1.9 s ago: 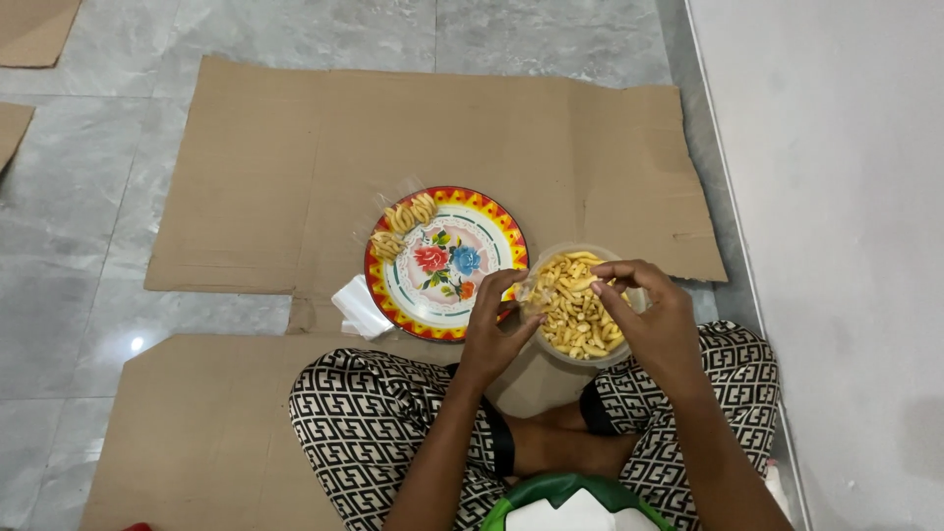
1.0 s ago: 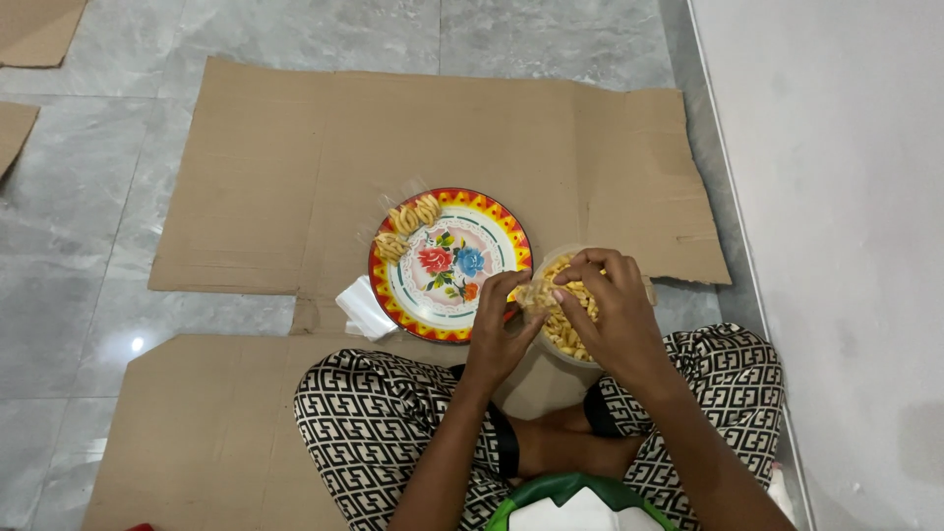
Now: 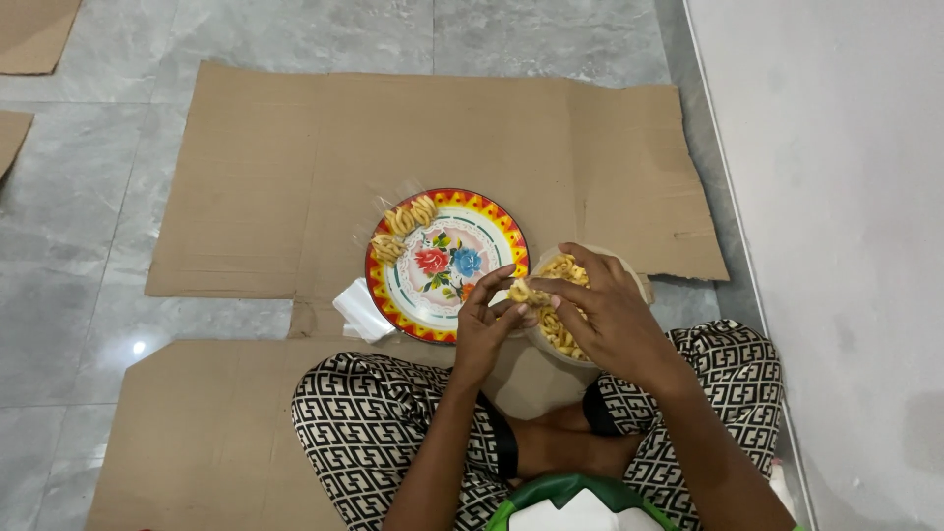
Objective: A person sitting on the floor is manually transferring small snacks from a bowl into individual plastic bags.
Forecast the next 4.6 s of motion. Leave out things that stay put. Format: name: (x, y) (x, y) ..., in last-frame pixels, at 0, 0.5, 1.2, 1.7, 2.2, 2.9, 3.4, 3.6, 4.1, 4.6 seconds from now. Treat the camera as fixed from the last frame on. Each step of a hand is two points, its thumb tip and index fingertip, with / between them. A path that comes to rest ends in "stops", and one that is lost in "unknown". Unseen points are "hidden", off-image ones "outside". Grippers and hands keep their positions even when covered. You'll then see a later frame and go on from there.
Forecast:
small clear plastic bag of snacks: (527, 295) (525, 299) (520, 299) (521, 299) (504, 290) (513, 292) (523, 291) stops
right hand: (560, 297)/(531, 289) (550, 301)/(533, 296) (547, 305)/(536, 304) (545, 297)/(530, 290) (570, 297)/(562, 287) (563, 285)/(566, 282) (557, 274)/(554, 270) (554, 285)/(553, 284) (573, 283)/(548, 287) (568, 291)/(550, 281)

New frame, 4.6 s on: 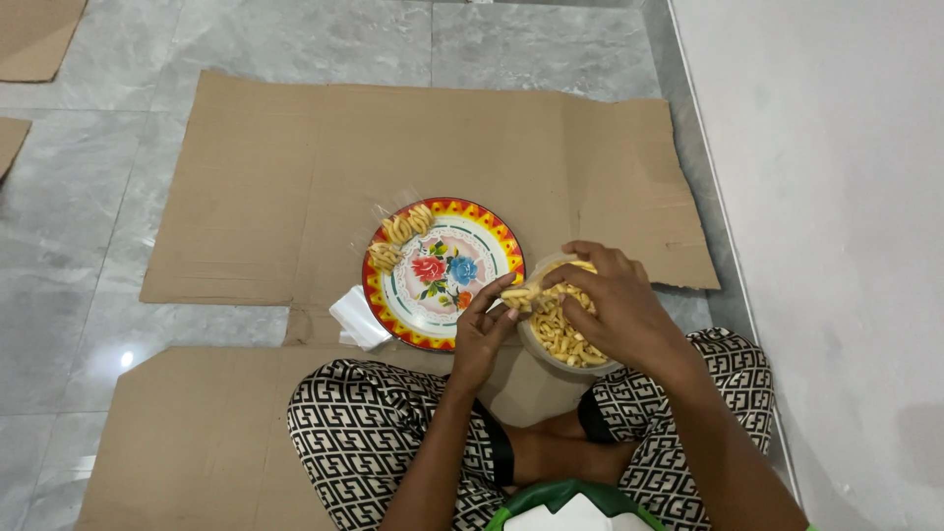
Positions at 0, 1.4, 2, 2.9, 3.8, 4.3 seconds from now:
right hand: (567, 299)/(548, 289) (558, 312)/(551, 302) (550, 308)/(544, 309) (566, 290)/(560, 295) (557, 297)/(551, 301) (551, 313)/(547, 311)

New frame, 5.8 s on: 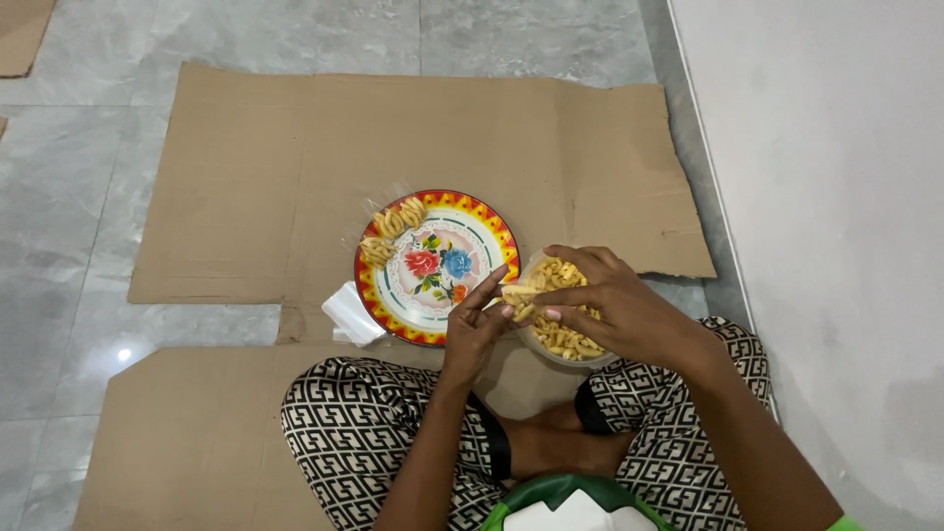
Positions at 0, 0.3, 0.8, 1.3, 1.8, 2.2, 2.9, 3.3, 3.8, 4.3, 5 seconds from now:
small clear plastic bag of snacks: (519, 299) (525, 300) (526, 298) (498, 281) (508, 292) stops
left hand: (513, 308)/(503, 268) (513, 310)/(504, 273) (515, 306)/(498, 263) (493, 302)/(481, 265) (516, 311)/(489, 261) (514, 311)/(488, 259) (516, 312)/(488, 258) (518, 310)/(494, 257) (520, 312)/(473, 255) (512, 305)/(490, 259) (515, 309)/(484, 256)
right hand: (552, 313)/(535, 308) (556, 308)/(546, 325) (582, 265)/(555, 285) (563, 290)/(561, 279) (570, 282)/(574, 275) (537, 273)/(532, 267) (549, 294)/(520, 290) (551, 307)/(521, 297) (545, 310)/(528, 309) (559, 297)/(521, 290) (554, 299)/(527, 294)

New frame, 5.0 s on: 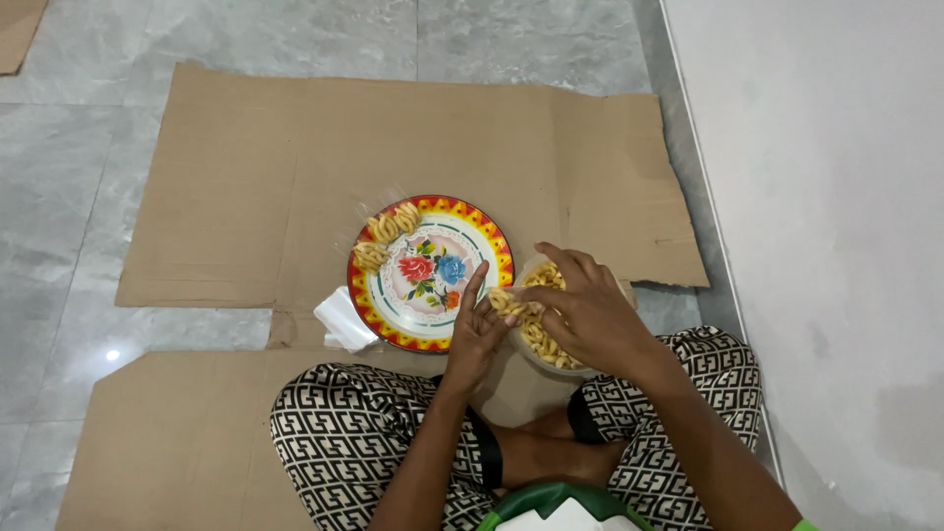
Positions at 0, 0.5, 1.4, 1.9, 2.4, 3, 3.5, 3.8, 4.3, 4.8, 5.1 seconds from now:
left hand: (512, 318)/(481, 264) (513, 317)/(485, 264) (513, 319)/(482, 264) (515, 318)/(486, 263) (516, 321)/(487, 264) (516, 320)/(486, 264) (516, 319)/(481, 263) (515, 320)/(477, 264) (508, 313)/(485, 265) (507, 316)/(488, 283) (512, 321)/(495, 287)
right hand: (552, 310)/(525, 305) (541, 314)/(516, 308) (548, 318)/(524, 311) (547, 316)/(527, 315) (546, 319)/(522, 319) (549, 323)/(521, 319) (531, 332)/(511, 312) (526, 333)/(509, 306) (577, 288)/(561, 274) (538, 319)/(541, 307) (542, 315)/(545, 307)

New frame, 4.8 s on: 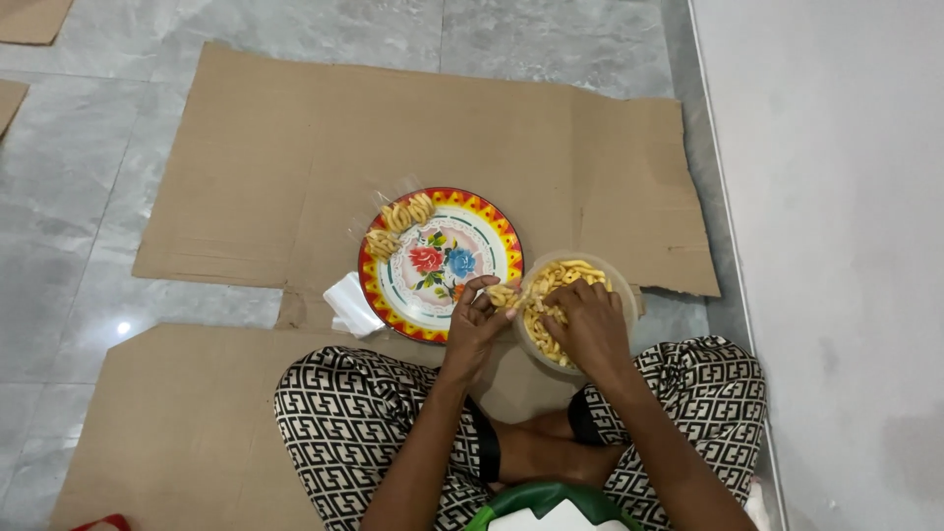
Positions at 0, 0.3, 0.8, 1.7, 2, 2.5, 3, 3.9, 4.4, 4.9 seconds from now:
small clear plastic bag of snacks: (504, 296) (509, 300) (508, 299) (516, 296) (524, 296) (519, 295) (519, 302) (520, 306) stops
left hand: (516, 312)/(499, 279) (521, 318)/(506, 282) (523, 312)/(511, 274) (520, 310)/(512, 276) (528, 315)/(514, 270) (523, 312)/(512, 271) (524, 313)/(519, 287) (515, 303)/(518, 284) (512, 304)/(516, 297) (513, 304)/(517, 293)
right hand: (547, 317)/(551, 306) (551, 314)/(554, 306) (571, 305)/(564, 296) (574, 292)/(574, 279) (557, 283)/(554, 272) (580, 278)/(570, 271) (557, 326)/(565, 310) (568, 323)/(562, 314) (574, 296)/(569, 272) (566, 294)/(560, 278)

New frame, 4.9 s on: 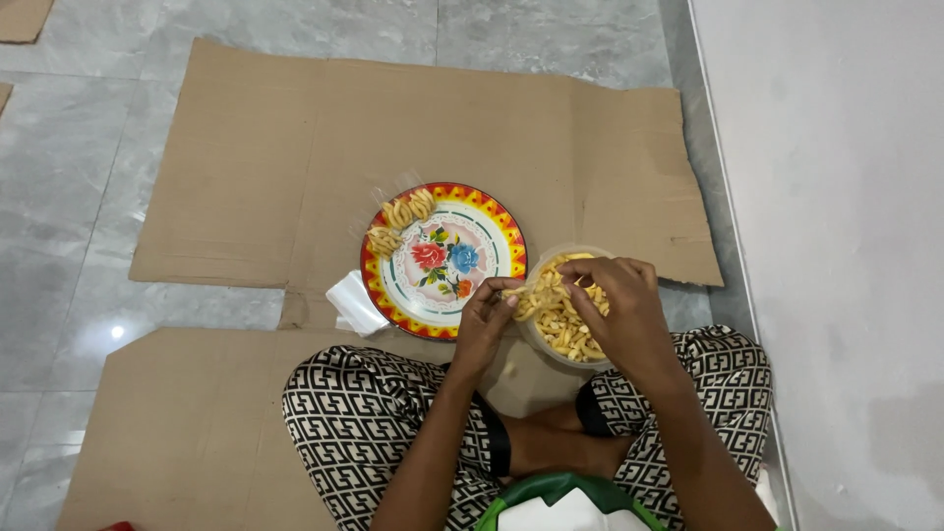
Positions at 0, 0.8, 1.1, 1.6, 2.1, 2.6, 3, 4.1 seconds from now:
small clear plastic bag of snacks: (527, 299) (489, 291) (491, 291) (505, 289) (513, 285) stops
left hand: (513, 298)/(517, 287) (473, 275)/(482, 276) (472, 276)/(485, 271) (492, 287)/(496, 270) (499, 289)/(504, 273) (500, 292)/(505, 267) (502, 295)/(506, 269) (508, 294)/(510, 265)
right hand: (568, 287)/(562, 271) (503, 403)/(488, 390) (495, 401)/(495, 399) (542, 322)/(539, 306) (537, 277)/(534, 260) (570, 312)/(563, 300) (551, 300)/(557, 294) (589, 315)/(583, 308)

